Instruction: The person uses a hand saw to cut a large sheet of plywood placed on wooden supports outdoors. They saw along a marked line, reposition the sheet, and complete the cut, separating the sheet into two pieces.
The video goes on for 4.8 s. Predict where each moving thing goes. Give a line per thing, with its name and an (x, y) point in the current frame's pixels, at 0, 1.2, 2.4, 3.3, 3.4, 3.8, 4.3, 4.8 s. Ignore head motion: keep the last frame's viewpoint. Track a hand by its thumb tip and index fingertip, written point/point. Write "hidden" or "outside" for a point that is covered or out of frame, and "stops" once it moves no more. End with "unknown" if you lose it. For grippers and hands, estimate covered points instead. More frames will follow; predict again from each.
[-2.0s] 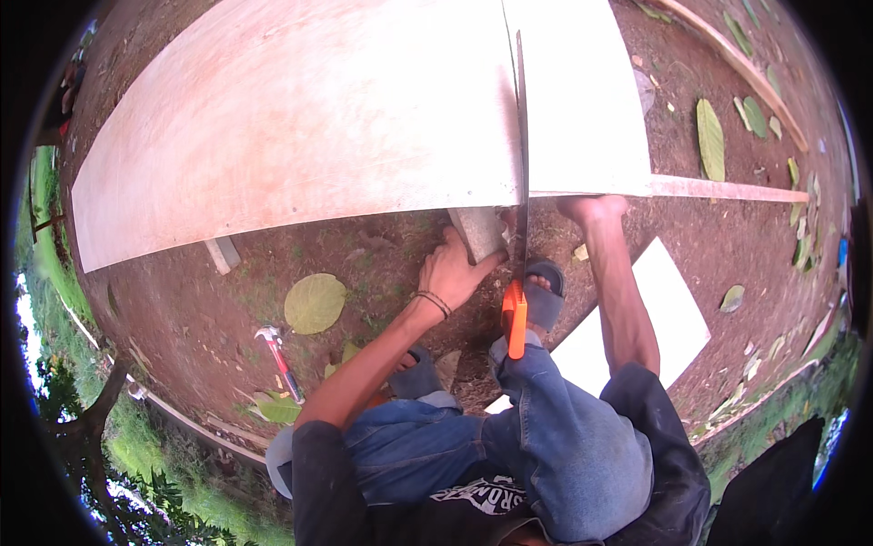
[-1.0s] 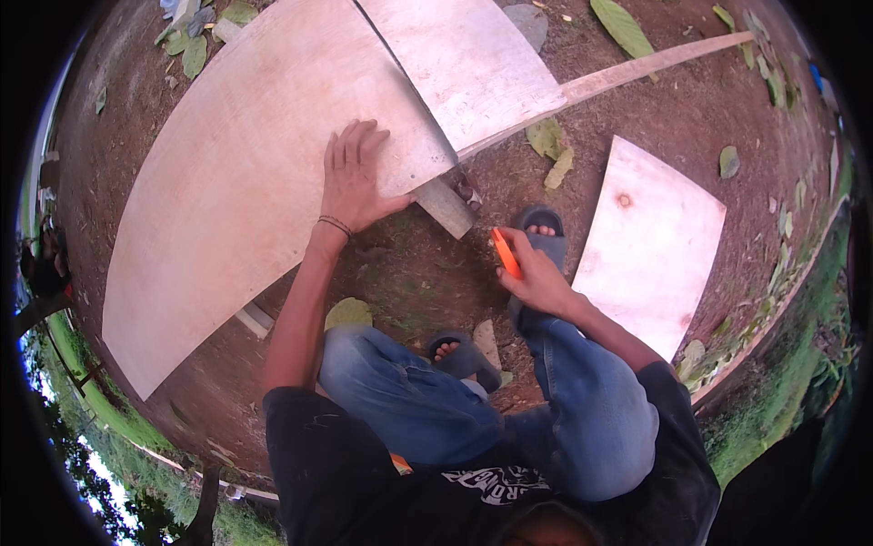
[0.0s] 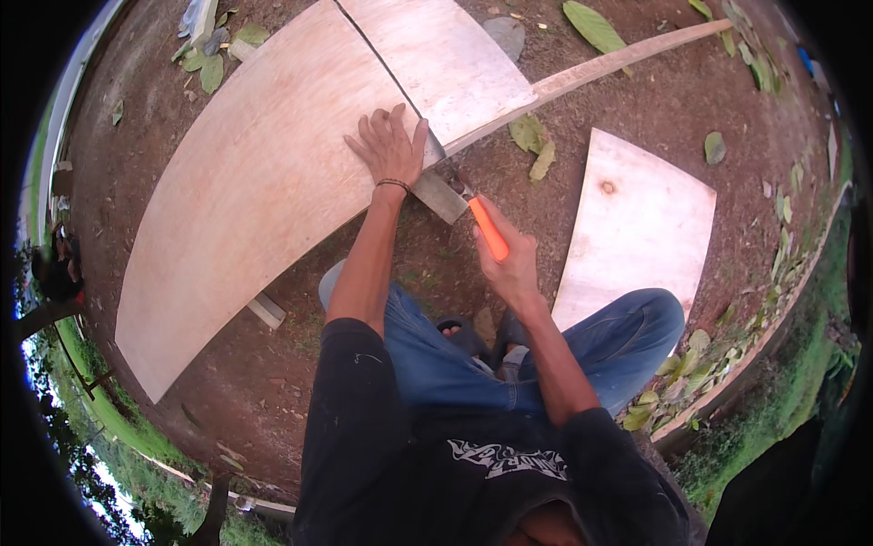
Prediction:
hand saw with orange handle: (439, 153) (480, 198) (496, 207) (720, 277) (729, 285) (676, 294) (640, 231) (634, 202)
left hand: (427, 127)/(396, 109) (415, 134)/(405, 112) (420, 134)/(411, 112) (416, 163)/(398, 135) (420, 164)/(394, 132) (429, 189)/(416, 148) (413, 207)/(405, 166) (408, 198)/(400, 177)
right hand: (479, 230)/(484, 194) (509, 291)/(513, 249) (521, 285)/(526, 247) (690, 339)/(706, 303) (695, 335)/(714, 305) (648, 321)/(666, 305) (605, 286)/(624, 270) (593, 265)/(607, 244)

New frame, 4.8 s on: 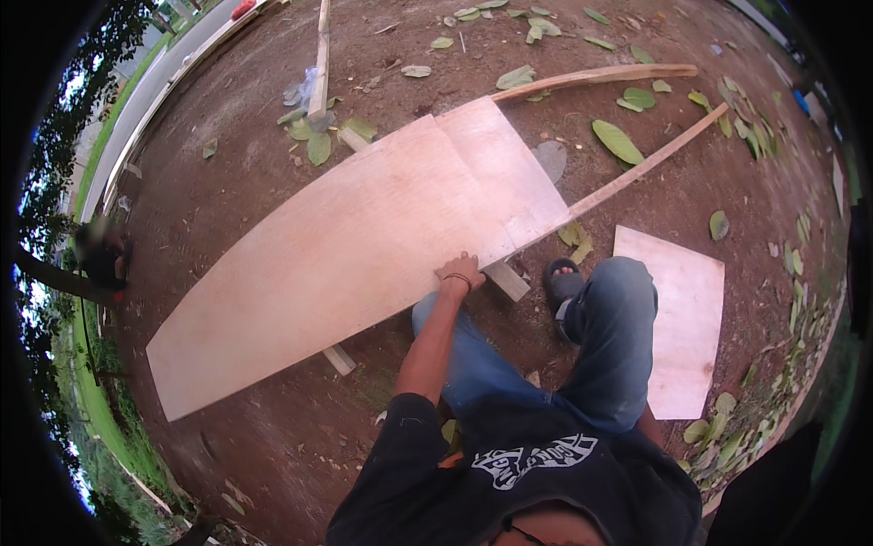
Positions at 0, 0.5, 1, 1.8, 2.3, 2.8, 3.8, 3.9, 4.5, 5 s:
hand saw with orange handle: (632, 316) (612, 345) stops
large plywood panel with wooden frame: (321, 266) (321, 266) (321, 266) (321, 266) (321, 266) (321, 266) (345, 287) (347, 287) (341, 280) (290, 291)
narrow rectangular plywood offcut: (505, 171) (505, 171) (500, 162) (529, 161) (531, 163) (537, 186) (542, 180) stops
left hand: (479, 278)/(472, 263) (477, 252)/(461, 245) (478, 219)/(460, 202) (473, 222)/(456, 205) (496, 218)/(480, 193) (557, 241)/(541, 240) (369, 350)/(389, 356) (366, 349)/(386, 349) (343, 363)/(346, 346) (296, 353)/(318, 329)
right hand: (622, 332)/(632, 315) (566, 223)/(579, 194) (543, 212)/(554, 215) (582, 191)/(592, 187) (585, 189)/(598, 187) (602, 209)/(611, 213) (514, 276)/(508, 272) (514, 277)/(509, 273) (522, 261)/(522, 262) (504, 187)/(525, 206)

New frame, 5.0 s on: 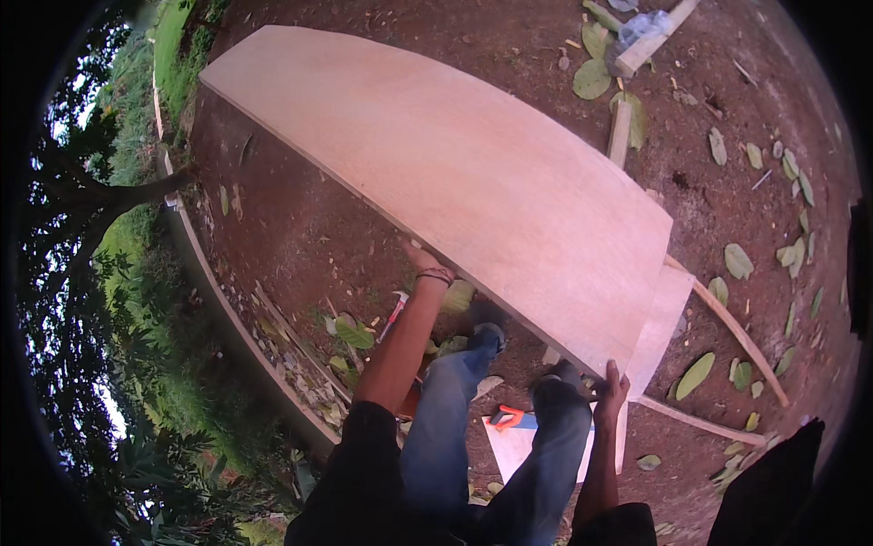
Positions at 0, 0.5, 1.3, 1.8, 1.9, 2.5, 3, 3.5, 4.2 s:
large plywood panel with wooden frame: (436, 164) (467, 101) (476, 38) (501, 30) (513, 38) (525, 69) (532, 74) (519, 60) (551, 88)
left hand: (394, 234)/(426, 221) (486, 87)/(495, 104) (527, 11)/(509, 5) outside outside outside (583, 15)/(571, 13) (598, 16)/(586, 18) (587, 24)/(595, 4)
right hand: (614, 359)/(607, 369) (728, 291)/(702, 318) (757, 222)/(748, 251) (725, 213)/(710, 220) (656, 197)/(653, 215) (533, 161)/(525, 165) (531, 164)/(533, 176) (531, 164)/(537, 172) (569, 247)/(582, 247)

